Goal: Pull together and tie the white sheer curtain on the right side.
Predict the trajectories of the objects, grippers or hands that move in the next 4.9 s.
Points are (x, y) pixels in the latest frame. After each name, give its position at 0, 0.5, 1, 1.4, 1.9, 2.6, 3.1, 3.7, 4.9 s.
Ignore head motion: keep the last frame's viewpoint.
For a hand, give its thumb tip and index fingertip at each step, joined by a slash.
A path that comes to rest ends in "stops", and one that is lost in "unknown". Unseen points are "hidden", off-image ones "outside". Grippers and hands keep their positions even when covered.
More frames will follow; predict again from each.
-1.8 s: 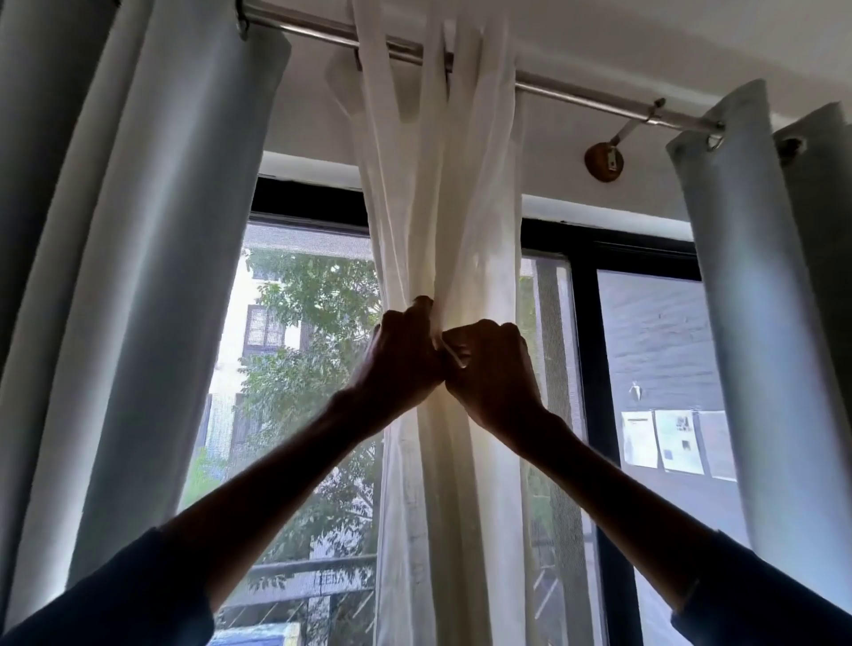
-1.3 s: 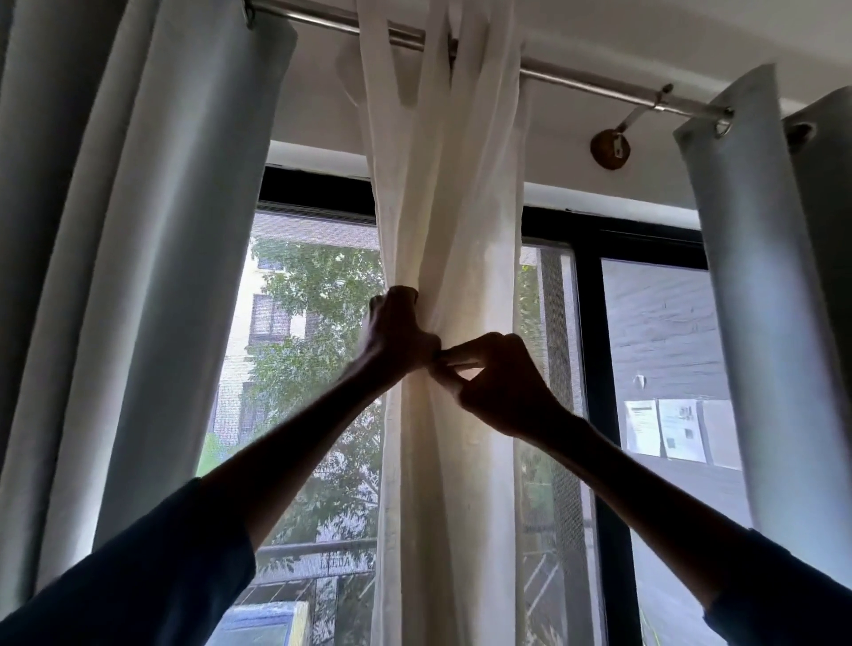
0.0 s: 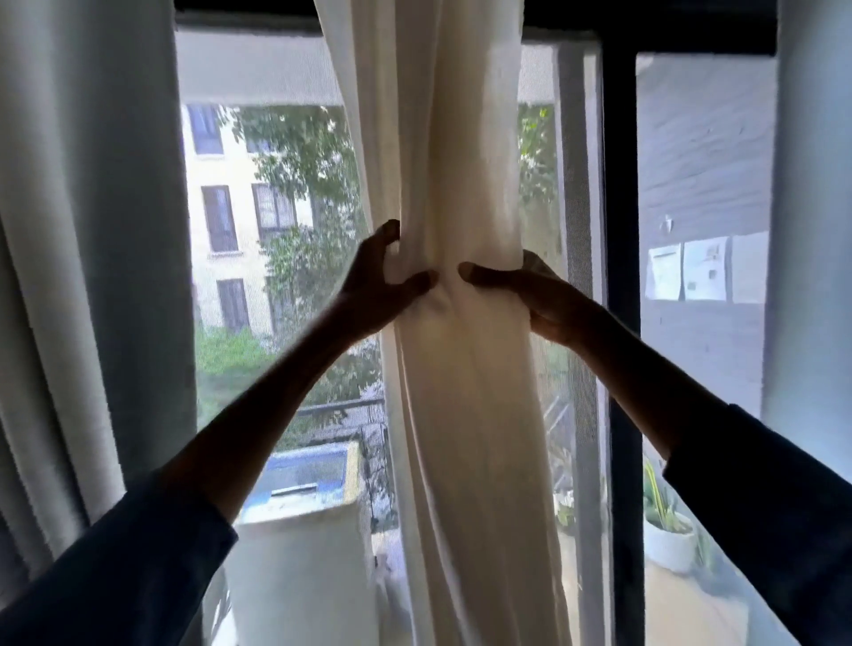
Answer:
white sheer curtain: (466, 333) (483, 480) (472, 515) (475, 511) (477, 507) (481, 519) (456, 519) (457, 498) (463, 513)
left hand: (440, 273)/(407, 235) (468, 486)/(425, 504) (437, 502)/(415, 521) (446, 541)/(421, 513) outside/(429, 627) outside outside outside outside
right hand: (466, 273)/(456, 264) (486, 482)/(498, 465) (485, 544)/(492, 513) (499, 580)/(505, 524) (513, 636)/outside outside outside outside outside

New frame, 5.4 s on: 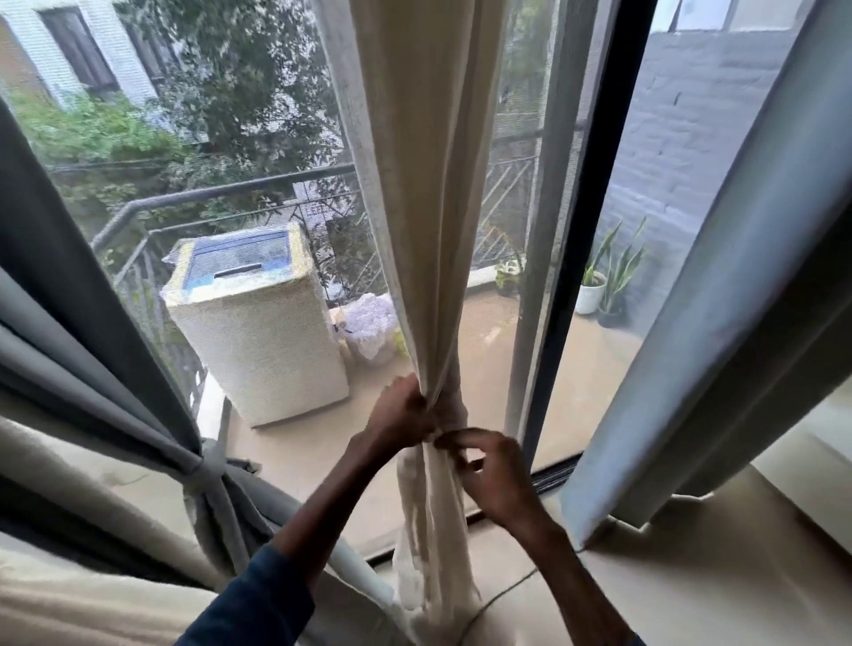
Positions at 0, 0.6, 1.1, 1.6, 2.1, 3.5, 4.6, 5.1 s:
white sheer curtain: (426, 240) (434, 256) (458, 250) (456, 238) (422, 208) (425, 225) (423, 268) (412, 271)
left hand: (435, 419)/(427, 407) (415, 440)/(418, 430) (406, 413)/(409, 411) (463, 409)/(481, 394) (474, 388)/(482, 377) (437, 419)/(443, 409) (439, 449)/(466, 439) (458, 409)/(461, 402)
right hand: (458, 457)/(436, 437) (436, 452)/(444, 445) (454, 455)/(483, 465) (472, 436)/(481, 420) (498, 391)/(490, 387) (488, 417)/(487, 401) (464, 424)/(486, 394) (491, 430)/(495, 437)

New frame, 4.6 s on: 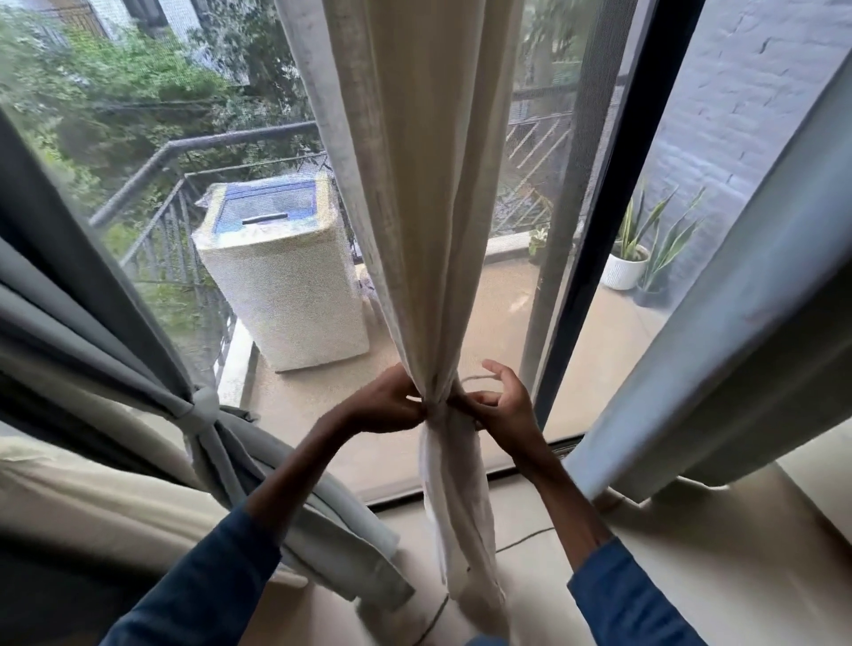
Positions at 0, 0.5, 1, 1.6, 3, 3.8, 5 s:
white sheer curtain: (423, 226) (413, 229) (437, 211) (428, 195) (412, 197) (374, 258) hidden
left hand: (422, 415)/(450, 408) (444, 377)/(451, 371) (449, 368)/(436, 380) (459, 391)/(462, 395) (443, 397)/(432, 407) (418, 411)/(409, 417) (678, 356)/(674, 371)
right hand: (451, 393)/(481, 364) (479, 402)/(484, 409) (469, 409)/(472, 422) (461, 377)/(454, 370) (474, 418)/(454, 394) (430, 430)/(426, 427) (693, 365)/(696, 359)

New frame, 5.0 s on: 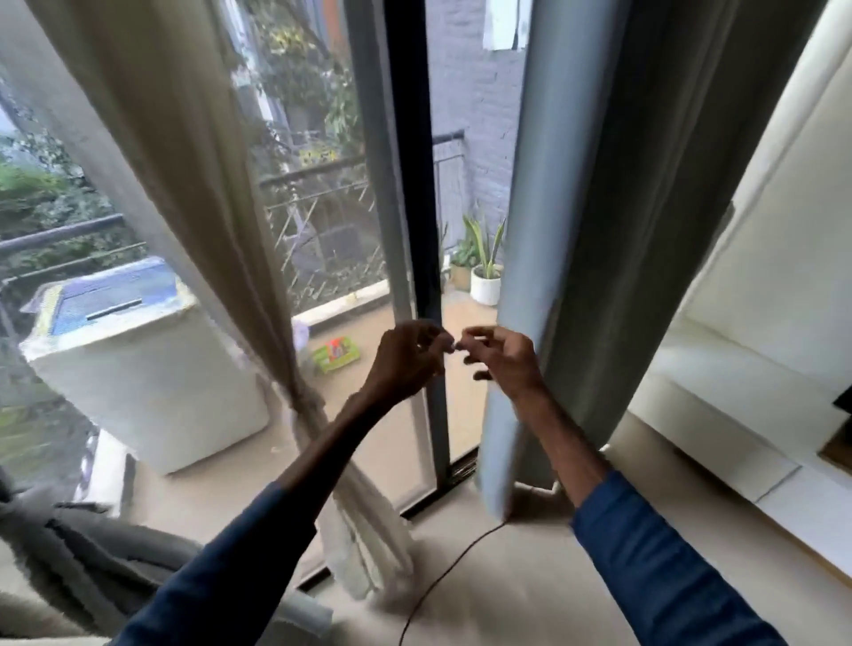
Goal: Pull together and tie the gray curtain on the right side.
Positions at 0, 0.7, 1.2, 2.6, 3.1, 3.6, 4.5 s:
gray eyelet curtain: (619, 226) (619, 226) (619, 226) outside outside outside outside
left hand: (447, 339)/(450, 350) outside outside outside outside outside outside
right hand: (462, 343)/(463, 338) outside outside outside outside outside outside

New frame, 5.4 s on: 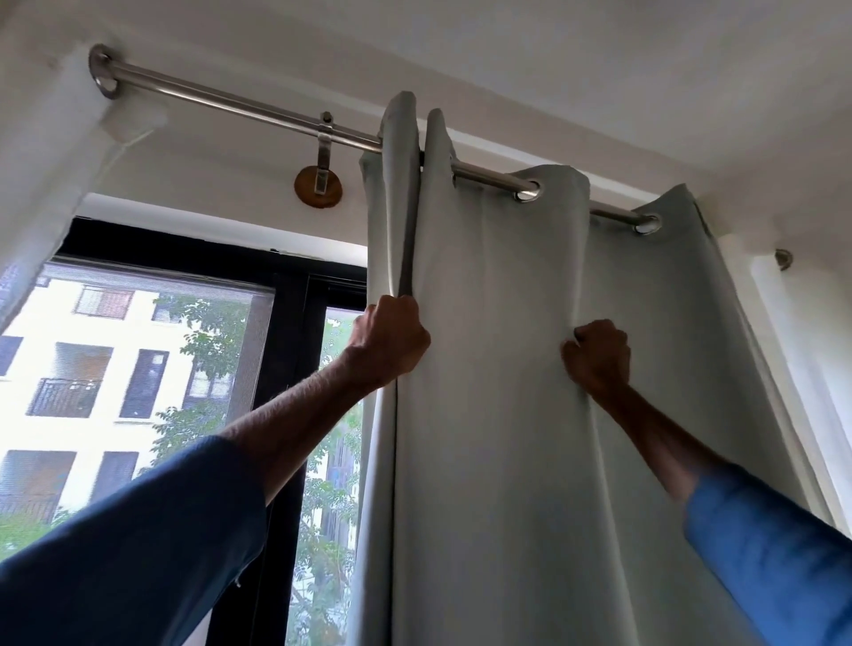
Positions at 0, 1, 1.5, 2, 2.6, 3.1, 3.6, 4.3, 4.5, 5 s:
gray eyelet curtain: (532, 400) (495, 402) (491, 414) (503, 410) (525, 458) (519, 435) (493, 428) (430, 449) (444, 459) (449, 472)
left hand: (410, 325)/(408, 325) (426, 299)/(404, 320) (398, 334)/(428, 282) (451, 313)/(421, 350) (431, 367)/(449, 333) (427, 366)/(436, 335) (420, 364)/(433, 335) (419, 383)/(414, 387) (434, 377)/(435, 384) (442, 382)/(425, 365)
right hand: (566, 341)/(574, 344) (479, 337)/(498, 355) (475, 340)/(486, 357) (441, 357)/(434, 373) (490, 402)/(462, 405) (564, 376)/(576, 349) (574, 362)/(581, 368) (436, 389)/(432, 390) (460, 417)/(448, 417) (435, 455)/(431, 455)

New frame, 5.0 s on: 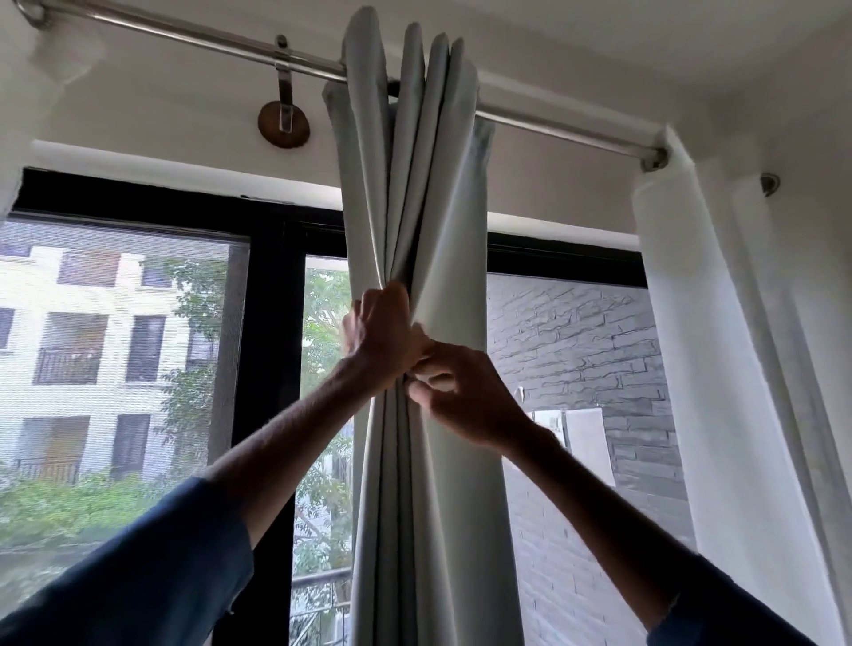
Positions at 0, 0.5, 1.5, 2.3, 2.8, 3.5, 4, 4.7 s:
gray eyelet curtain: (426, 400) (425, 396) (413, 391) outside outside outside outside outside
left hand: (418, 318)/(400, 303) (418, 308)/(412, 294) (404, 315)/(407, 289) (423, 597)/(384, 598) outside outside outside outside
right hand: (411, 384)/(408, 384) (437, 334)/(429, 347) (427, 320)/(395, 333) (440, 610)/(451, 614) outside outside outside outside

